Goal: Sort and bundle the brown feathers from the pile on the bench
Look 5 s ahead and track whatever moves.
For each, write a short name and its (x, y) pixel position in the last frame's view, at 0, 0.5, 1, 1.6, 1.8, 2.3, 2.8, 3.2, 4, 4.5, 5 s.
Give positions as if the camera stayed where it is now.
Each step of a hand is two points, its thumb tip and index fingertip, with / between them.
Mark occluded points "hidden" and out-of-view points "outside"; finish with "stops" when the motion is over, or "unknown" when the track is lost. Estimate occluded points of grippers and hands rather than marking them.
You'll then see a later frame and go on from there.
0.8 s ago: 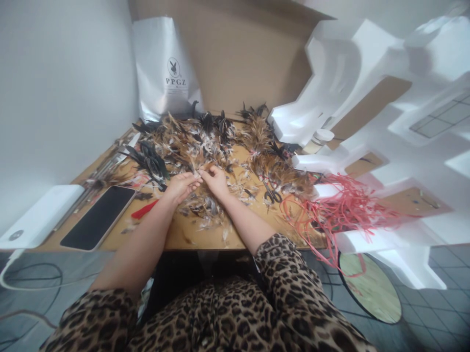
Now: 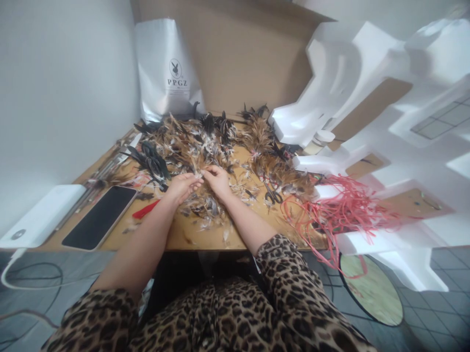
bundle of brown feathers: (194, 160) (194, 160) (194, 161) (191, 158) (191, 158) (191, 159) (193, 159) (194, 159) (197, 160) (196, 160) (185, 157)
single brown feather: hidden hidden hidden (218, 162) (216, 163) (215, 164) (204, 166) hidden hidden hidden hidden
left hand: (202, 177)/(202, 179) (201, 177)/(201, 180) (202, 179)/(201, 181) (197, 174)/(197, 175) (197, 174)/(197, 176) (198, 175)/(198, 176) (199, 175)/(200, 176) (200, 176)/(201, 177) (203, 176)/(204, 180) (202, 175)/(203, 180) (194, 170)/(195, 171)
right hand: (202, 171)/(203, 172) (202, 170)/(204, 173) (208, 166)/(209, 172) (222, 169)/(221, 168) (220, 170)/(218, 171) (220, 171)/(220, 171) (206, 168)/(207, 169) (201, 173)/(202, 173) (207, 167)/(206, 169) (215, 173)/(215, 174) (215, 174)/(215, 172)

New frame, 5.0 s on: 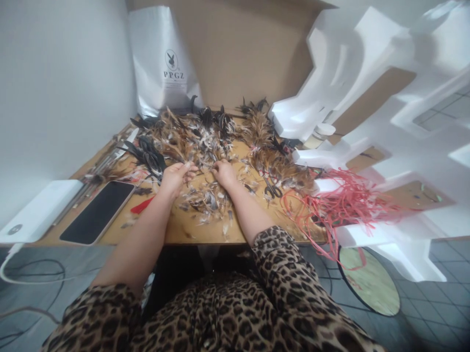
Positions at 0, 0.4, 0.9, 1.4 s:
right hand: (214, 169)/(214, 167) (214, 161)/(212, 163) (209, 164)/(206, 163) (213, 160)/(209, 156)

